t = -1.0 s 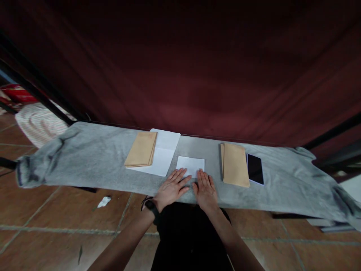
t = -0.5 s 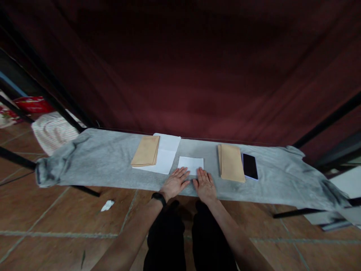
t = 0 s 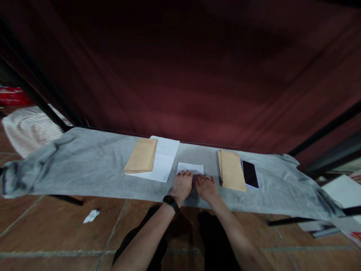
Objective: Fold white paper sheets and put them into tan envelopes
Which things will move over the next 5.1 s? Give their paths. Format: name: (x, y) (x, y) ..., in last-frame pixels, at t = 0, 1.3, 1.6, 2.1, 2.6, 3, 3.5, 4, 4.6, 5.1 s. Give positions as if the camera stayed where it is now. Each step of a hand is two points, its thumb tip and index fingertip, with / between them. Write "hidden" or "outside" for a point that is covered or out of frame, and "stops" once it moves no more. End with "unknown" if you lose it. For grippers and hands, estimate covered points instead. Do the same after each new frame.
left hand: (189, 179)/(191, 178) (191, 181)/(189, 170) (191, 182)/(189, 170) (189, 181)/(186, 170) (181, 181)/(179, 171) (193, 193)/(188, 180) (189, 194)/(183, 180) (192, 196)/(187, 180) (193, 197)/(188, 182) (195, 199)/(188, 184)
right hand: (198, 181)/(197, 180) (200, 179)/(202, 169) (194, 175)/(194, 166) (193, 178)/(192, 169) (197, 177)/(198, 168) (197, 177)/(199, 168) (190, 183)/(189, 173) (193, 185)/(192, 175) (190, 180)/(186, 175) (181, 176)/(178, 173)

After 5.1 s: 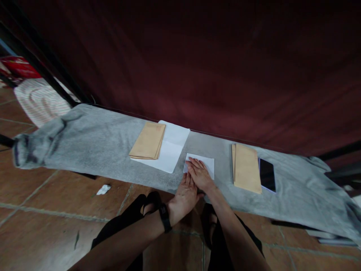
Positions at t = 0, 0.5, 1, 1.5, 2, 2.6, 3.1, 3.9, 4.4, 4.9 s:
left hand: (202, 193)/(196, 176) (202, 196)/(197, 177) (195, 185)/(193, 173) (195, 179)/(190, 167) (203, 176)/(202, 164) (199, 173)/(197, 160) (196, 173)/(197, 161) (194, 168)/(191, 158) (193, 171)/(192, 158) (200, 177)/(199, 165)
right hand: (190, 168)/(186, 163) (188, 163)/(187, 156) (195, 174)/(195, 164) (204, 177)/(207, 166) (207, 178)/(207, 166) (210, 177)/(212, 166) (200, 177)/(201, 165) (206, 175)/(211, 164) (210, 175)/(213, 165) (213, 176)/(214, 165)

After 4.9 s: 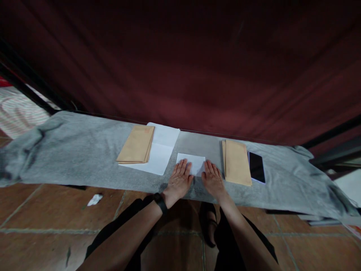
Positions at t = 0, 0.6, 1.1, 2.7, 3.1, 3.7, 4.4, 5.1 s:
folded white paper sheet: (191, 165) (190, 165) (191, 165) (192, 161) (193, 152) (193, 166) stops
left hand: (191, 176)/(190, 164) (188, 176)/(189, 164) (188, 174)/(186, 162) (178, 170)/(185, 164) (188, 162)/(190, 162) (184, 162)/(182, 160) (180, 167)/(179, 167) (179, 168)/(180, 165)
right hand: (205, 174)/(205, 163) (192, 174)/(192, 164) (197, 174)/(199, 163) (210, 164)/(209, 158) unknown

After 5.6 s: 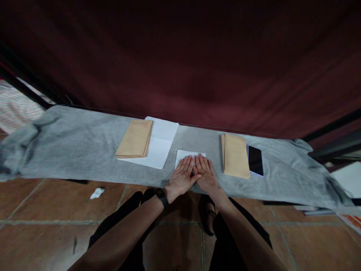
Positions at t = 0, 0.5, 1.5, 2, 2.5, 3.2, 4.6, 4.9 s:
left hand: (200, 176)/(194, 160) (194, 176)/(188, 159) (187, 171)/(186, 159) (187, 170)/(185, 158) (190, 170)/(190, 160) (203, 184)/(204, 173) (187, 165)/(182, 153) (185, 164)/(180, 152)
right hand: (196, 170)/(196, 159) (199, 169)/(202, 158) (193, 181)/(195, 167) (198, 183)/(203, 169) (199, 184)/(203, 170) (202, 169)/(200, 162) (201, 165)/(202, 155) (201, 165)/(202, 155)

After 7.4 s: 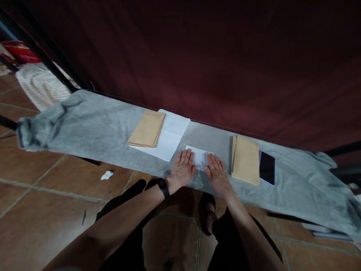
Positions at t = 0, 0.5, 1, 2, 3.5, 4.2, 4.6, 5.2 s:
left hand: (195, 166)/(194, 154) (208, 166)/(206, 155) (201, 163)/(199, 151) (202, 167)/(200, 154) (196, 167)/(197, 156) (195, 167)/(193, 153) (194, 165)/(192, 153) (201, 165)/(201, 153)
right hand: (207, 169)/(208, 157) (206, 170)/(203, 158) (207, 168)/(210, 157) (206, 169)/(210, 158) (201, 165)/(201, 156) (203, 166)/(208, 155) stops

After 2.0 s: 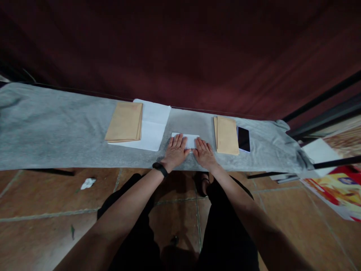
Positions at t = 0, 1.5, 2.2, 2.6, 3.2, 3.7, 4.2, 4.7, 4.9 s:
left hand: (189, 150)/(186, 139) (184, 151)/(183, 141) (183, 151)/(179, 139) (182, 150)/(178, 139) (189, 149)/(187, 138) (189, 147)/(185, 137) (187, 146)/(182, 135) (186, 146)/(181, 134) (186, 146)/(186, 136)
right hand: (194, 151)/(196, 141) (189, 149)/(187, 141) (191, 149)/(193, 139) (192, 150)/(196, 139) (193, 150)/(196, 139) (194, 150)/(196, 140) (196, 152)/(197, 141) (196, 150)/(196, 139) (189, 151)/(189, 142)

